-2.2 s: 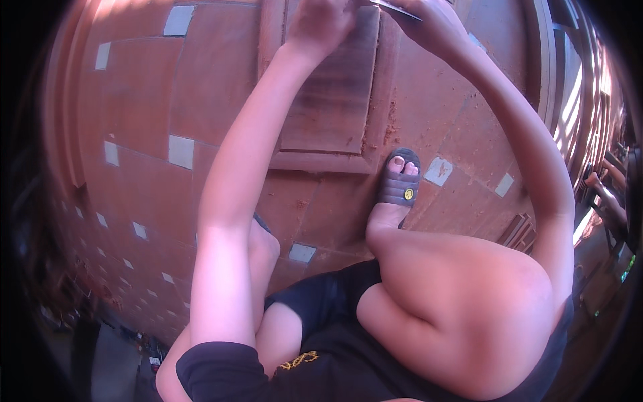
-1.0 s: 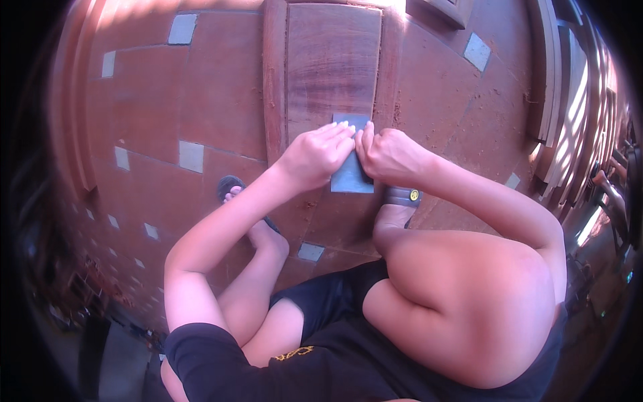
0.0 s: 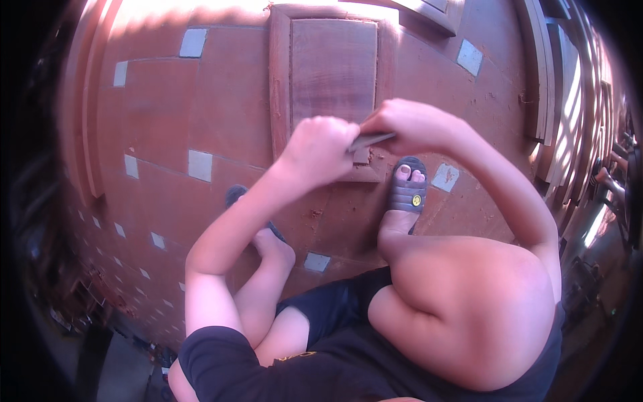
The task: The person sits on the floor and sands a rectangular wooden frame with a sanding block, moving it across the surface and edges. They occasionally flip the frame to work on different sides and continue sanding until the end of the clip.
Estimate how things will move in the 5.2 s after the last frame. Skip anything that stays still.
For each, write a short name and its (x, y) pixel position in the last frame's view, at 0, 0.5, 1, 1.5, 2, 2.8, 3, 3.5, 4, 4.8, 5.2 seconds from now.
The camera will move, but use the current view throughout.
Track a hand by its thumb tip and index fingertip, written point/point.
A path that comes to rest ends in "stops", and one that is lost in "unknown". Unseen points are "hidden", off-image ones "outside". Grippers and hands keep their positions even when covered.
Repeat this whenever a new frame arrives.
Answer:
flat rectangular metal scraper: (370, 141) (364, 106) (361, 6) (370, 157) (385, 40) (402, 46) (373, 38) (384, 162) (351, 65) (396, 61) (393, 161)
left hand: (346, 147)/(347, 141) (356, 107)/(359, 96) (362, 5)/(356, 3) (365, 158)/(363, 151) (369, 25)/(371, 24) (396, 48)/(386, 42) (364, 38)/(362, 24) (368, 154)/(370, 143) (350, 44)/(346, 42) (388, 45)/(383, 42) (390, 140)/(387, 135)
right hand: (377, 146)/(358, 129) (382, 120)/(369, 95) (373, 27)/(368, 16) (389, 171)/(372, 149) (389, 38)/(381, 24) (398, 49)/(385, 37) (379, 37)/(366, 19) (391, 161)/(379, 154) (369, 57)/(358, 43) (396, 58)/(386, 43) (399, 159)/(388, 148)

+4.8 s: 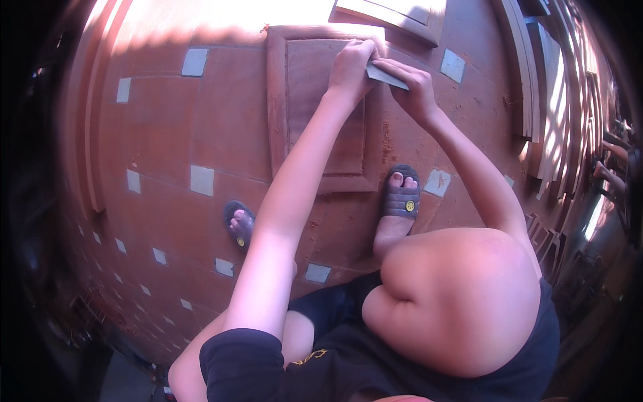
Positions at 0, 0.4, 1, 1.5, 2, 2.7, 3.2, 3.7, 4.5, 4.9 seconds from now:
flat rectangular metal scraper: (385, 74) (387, 169) (373, 110) (431, 129) (262, 70) (202, 141) (209, 152) (209, 153) (236, 144) (227, 149)
long curved wooden beam: (519, 60) (519, 60) (519, 60) (519, 60) (516, 51) (505, 57) (523, 62) (560, 71) (512, 110) (502, 91)
left hand: (376, 61)/(372, 58) (383, 149)/(380, 145) (268, 140)/(281, 112) (425, 142)/(433, 109) (278, 71)/(286, 63) (216, 136)/(220, 128) (222, 151)/(226, 141) (222, 154)/(229, 144) (246, 146)/(253, 139) (239, 152)/(244, 143)
right hand: (385, 72)/(375, 59) (393, 167)/(382, 156) (377, 120)/(375, 101) (420, 135)/(413, 124) (519, 111)/(532, 108) (500, 102)/(517, 105) (520, 97)/(527, 94) (481, 294)/(465, 254) (503, 171)/(517, 162) (494, 163)/(507, 158)

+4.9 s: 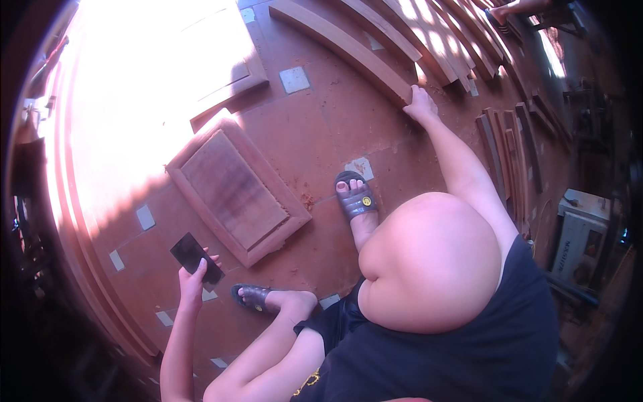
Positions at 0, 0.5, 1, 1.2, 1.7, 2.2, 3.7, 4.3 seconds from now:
flat rectangular metal scraper: (197, 260) (198, 260) (233, 186) (229, 176) (221, 152) (207, 157) (270, 160) (218, 158)
long curved wooden beam: (355, 51) (343, 38) (351, 23) (365, 24) (325, 38) stops
left hand: (203, 258)/(206, 249) (205, 257)/(207, 248) (240, 186)/(242, 179) (237, 178)/(233, 172) (220, 160)/(220, 149) (211, 162)/(206, 162) unknown
right hand: (406, 108)/(414, 93) (362, 69)/(362, 46) (369, 41)/(370, 20) (375, 30)/(376, 15) (231, 136)/(230, 130) (205, 158)/(208, 156) (288, 166)/(281, 161) (232, 160)/(223, 155)

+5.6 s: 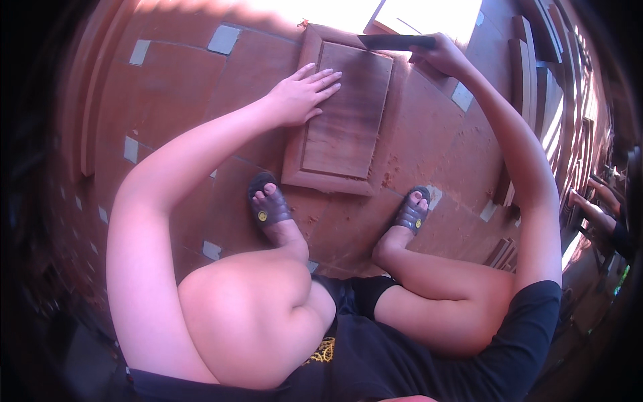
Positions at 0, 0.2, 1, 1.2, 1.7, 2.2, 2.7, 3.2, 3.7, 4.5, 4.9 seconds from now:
flat rectangular metal scraper: (397, 42) (416, 49) (416, 42) (417, 35) (494, 34) (369, 64) (350, 114) (351, 116) (333, 101) (346, 108) (349, 131)
right hand: (414, 49)/(406, 46) (432, 55)/(428, 55) (430, 44)/(427, 44) (432, 39)/(434, 40) (497, 24)/(496, 29) (385, 73)/(379, 61) (369, 117)/(368, 113) (354, 138)/(348, 118) (352, 108)/(354, 109) (372, 110)/(365, 106) (355, 162)/(352, 151)

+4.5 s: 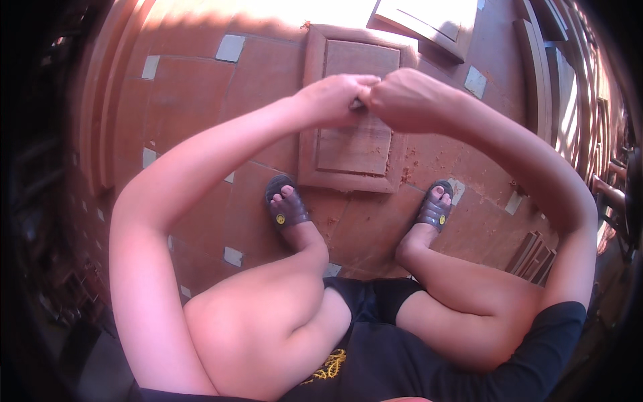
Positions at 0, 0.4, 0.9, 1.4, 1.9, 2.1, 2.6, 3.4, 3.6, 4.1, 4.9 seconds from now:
flat rectangular metal scraper: (359, 103) (365, 127) (340, 65) (359, 185) (351, 63) (364, 117) (356, 97) (354, 175) (350, 140) (348, 100) (346, 161)
left hand: (365, 108)/(371, 108) (353, 138)/(365, 120) (341, 72)/(350, 73) (343, 188)/(344, 178) (330, 66)/(344, 55) (342, 130)/(356, 111) (368, 102)/(380, 99) (343, 171)/(361, 161) (355, 143)/(358, 139) (336, 110)/(349, 90) (329, 161)/(348, 150)
right hand: (385, 103)/(378, 100) (373, 159)/(369, 147) (369, 74)/(362, 70) (374, 204)/(371, 197) (367, 90)/(358, 77) (373, 154)/(364, 136) (389, 103)/(373, 94) (372, 175)/(367, 166) (371, 142)/(363, 137) (366, 109)/(361, 97) (363, 162)/(365, 154)

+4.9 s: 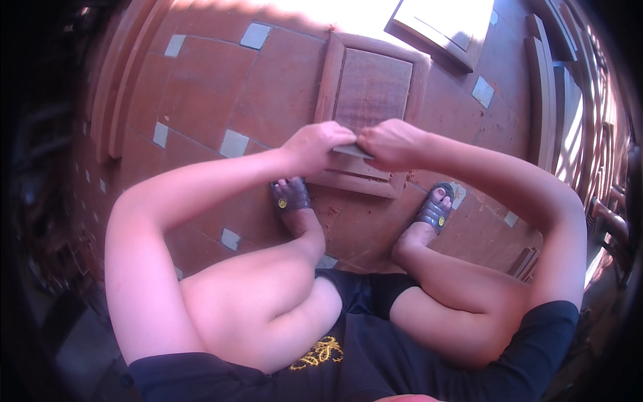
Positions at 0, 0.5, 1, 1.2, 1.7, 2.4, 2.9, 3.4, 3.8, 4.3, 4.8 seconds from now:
flat rectangular metal scraper: (353, 151) (380, 132) (378, 130) (370, 86) (367, 205) (389, 171) (406, 89) (388, 193) (396, 87) (397, 183) (400, 130)
left hand: (337, 149)/(356, 140) (360, 146)/(373, 128) (363, 139)/(368, 125) (355, 89)/(368, 75) (353, 215)/(354, 205) (369, 182)/(378, 165) (384, 93)/(389, 84) (365, 197)/(373, 185) (383, 91)/(397, 84) (377, 184)/(389, 173) (379, 139)/(393, 125)
right hand: (370, 153)/(372, 146) (394, 147)/(385, 123) (396, 130)/(396, 126) (386, 94)/(378, 78) (391, 209)/(388, 204) (405, 182)/(394, 162) (415, 97)/(408, 82) (401, 199)/(399, 189) (411, 99)/(407, 88) (413, 187)/(414, 179) (411, 149)/(401, 127)

